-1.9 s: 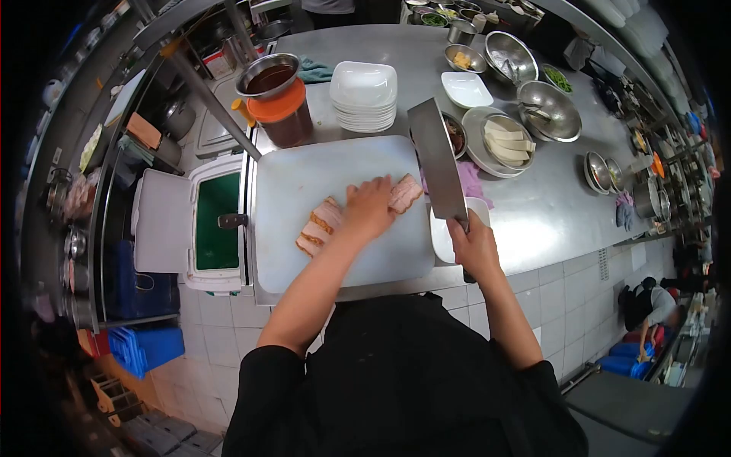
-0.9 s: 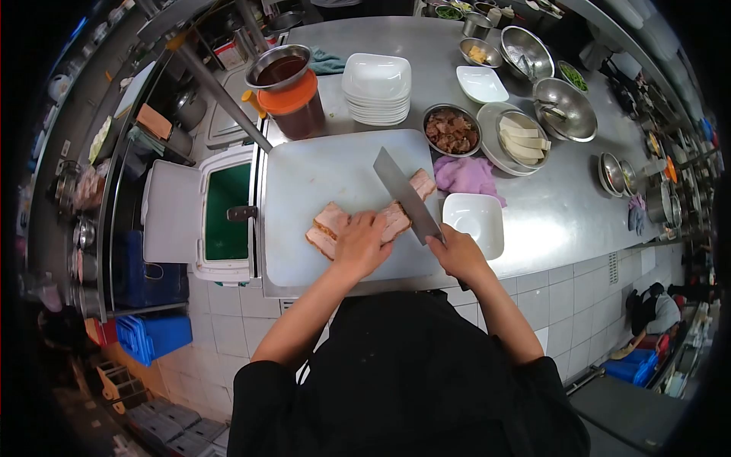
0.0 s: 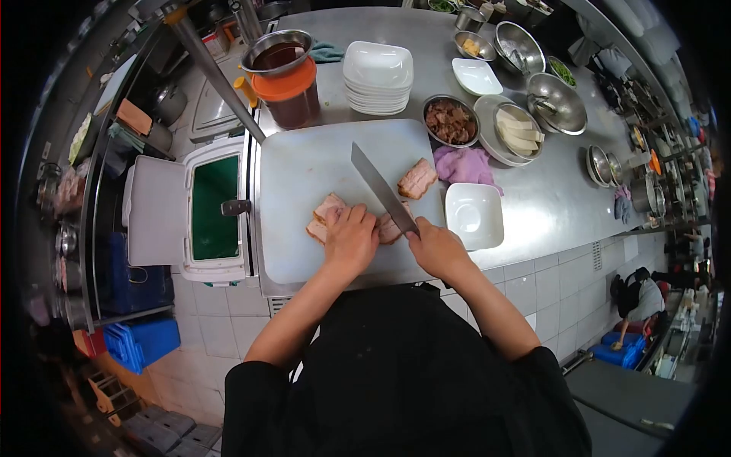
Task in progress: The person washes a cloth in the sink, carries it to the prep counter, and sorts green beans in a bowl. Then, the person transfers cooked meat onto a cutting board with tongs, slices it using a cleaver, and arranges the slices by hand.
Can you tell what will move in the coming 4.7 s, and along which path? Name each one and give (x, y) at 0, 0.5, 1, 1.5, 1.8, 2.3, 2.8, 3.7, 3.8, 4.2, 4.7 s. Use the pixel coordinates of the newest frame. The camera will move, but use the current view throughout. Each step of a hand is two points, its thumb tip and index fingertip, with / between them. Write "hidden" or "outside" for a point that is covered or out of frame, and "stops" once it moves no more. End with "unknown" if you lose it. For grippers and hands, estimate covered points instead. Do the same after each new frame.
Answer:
steel cleaver: (384, 192) (387, 184) (397, 192) (401, 190) (404, 189) (385, 165) (353, 159) (357, 158) (359, 158) (358, 158) (363, 149)
pale pork belly slab: (330, 209) (330, 209) (330, 209) (347, 207) (361, 174) (368, 188) (361, 191) stops
golden-skinned pork belly slab: (316, 230) (316, 230) (316, 230) (316, 230) (316, 230) (316, 230) (316, 230) (316, 230) (316, 230) (326, 233) (338, 238)
left hand: (374, 228)/(372, 218) (373, 228)/(371, 220) (327, 213)/(315, 202) (349, 195)/(338, 189) (363, 175)/(356, 163) (348, 189)/(345, 183) (340, 195)/(336, 188) (344, 213)/(338, 192) (338, 223)/(336, 199) (331, 252)/(348, 225) (337, 243)/(339, 219)
right hand: (412, 231)/(420, 227) (412, 235)/(420, 231) (421, 232)/(429, 231) (424, 231)/(431, 230) (427, 230)/(433, 230) (415, 211)/(422, 209) (386, 192)/(392, 188) (388, 187)/(396, 185) stops

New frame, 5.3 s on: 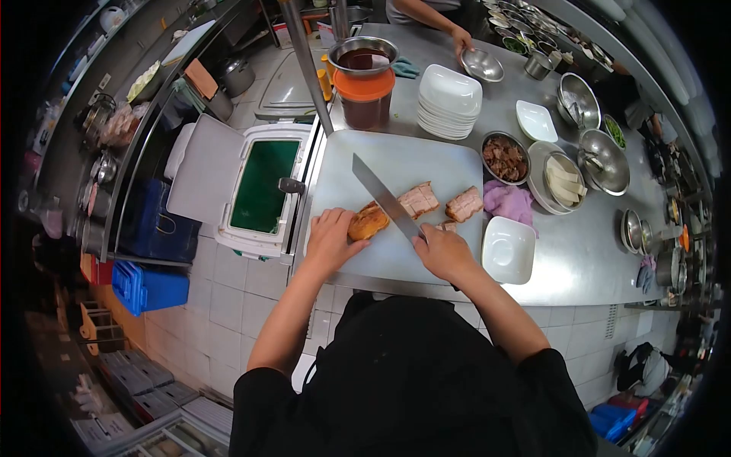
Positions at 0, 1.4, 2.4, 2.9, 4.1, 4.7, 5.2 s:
steel cleaver: (387, 200) (354, 208) (364, 190) (384, 176) (353, 180) (321, 160) (301, 148)
dark-handled knife: (291, 186) (291, 186) (291, 186) (291, 186) (300, 111) (319, 98) (319, 98)
left hand: (364, 239)/(354, 214) (359, 238)/(351, 215) (367, 210)/(364, 203) (366, 216)/(364, 203) (297, 116)/(288, 102) (243, 235)/(242, 227) (324, 247)/(324, 239)
right hand: (417, 236)/(425, 236) (384, 236)/(395, 239) (396, 217)/(406, 217) (410, 212)/(420, 213) (392, 211)/(365, 197) (294, 151)/(294, 145) (309, 165)/(298, 157)

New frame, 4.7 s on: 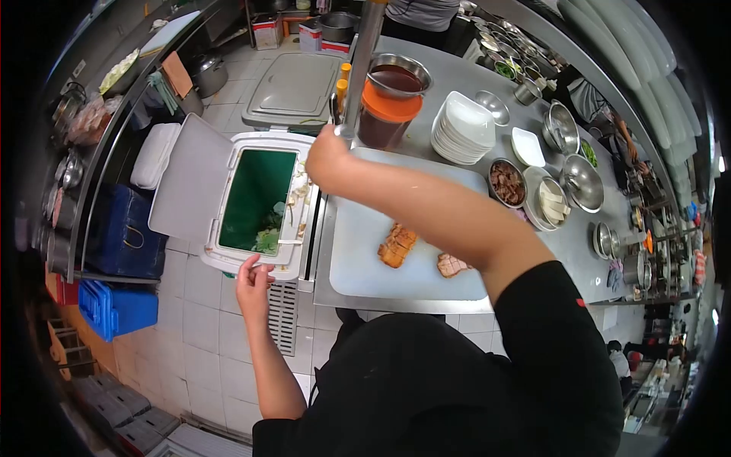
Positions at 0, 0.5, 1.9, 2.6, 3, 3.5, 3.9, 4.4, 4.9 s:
steel cleaver: (351, 182) (322, 165) stops
pale pork belly slab: (453, 264) (453, 264) (491, 253) (518, 229) stops
left hand: (261, 263)/(257, 252) (367, 275)/(363, 267) (471, 266)/(463, 238) (487, 252)/(481, 218) (480, 244)/(475, 217) (433, 242)/(443, 211) (436, 236)/(447, 208) (439, 224)/(441, 197) (437, 243)/(439, 211)
right hand: (330, 170)/(328, 163) (361, 191)/(348, 181) (478, 263)/(484, 245) (500, 235)/(501, 214) (498, 234)/(497, 214) (461, 230)/(450, 203) (452, 223)/(445, 205) (462, 223)/(452, 203) (456, 214)/(449, 204)

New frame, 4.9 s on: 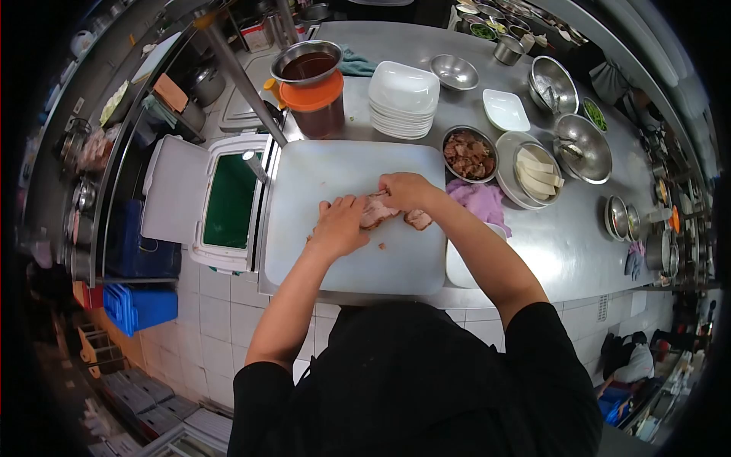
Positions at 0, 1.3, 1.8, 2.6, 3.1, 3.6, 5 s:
pale pork belly slab: (378, 209) (376, 215) (371, 215) (374, 219) (409, 210) (432, 208) (430, 208)
left hand: (362, 232)/(362, 196) (365, 217)/(359, 199) (363, 208)/(359, 196) (368, 227)/(362, 201) (401, 211)/(398, 185) (424, 213)/(423, 185) (420, 214)/(425, 193)
right hand: (389, 197)/(385, 187) (381, 210)/(373, 196) (374, 204)/(369, 191) (377, 213)/(372, 198) (415, 198)/(411, 181) (436, 201)/(432, 187) (442, 192)/(446, 188)

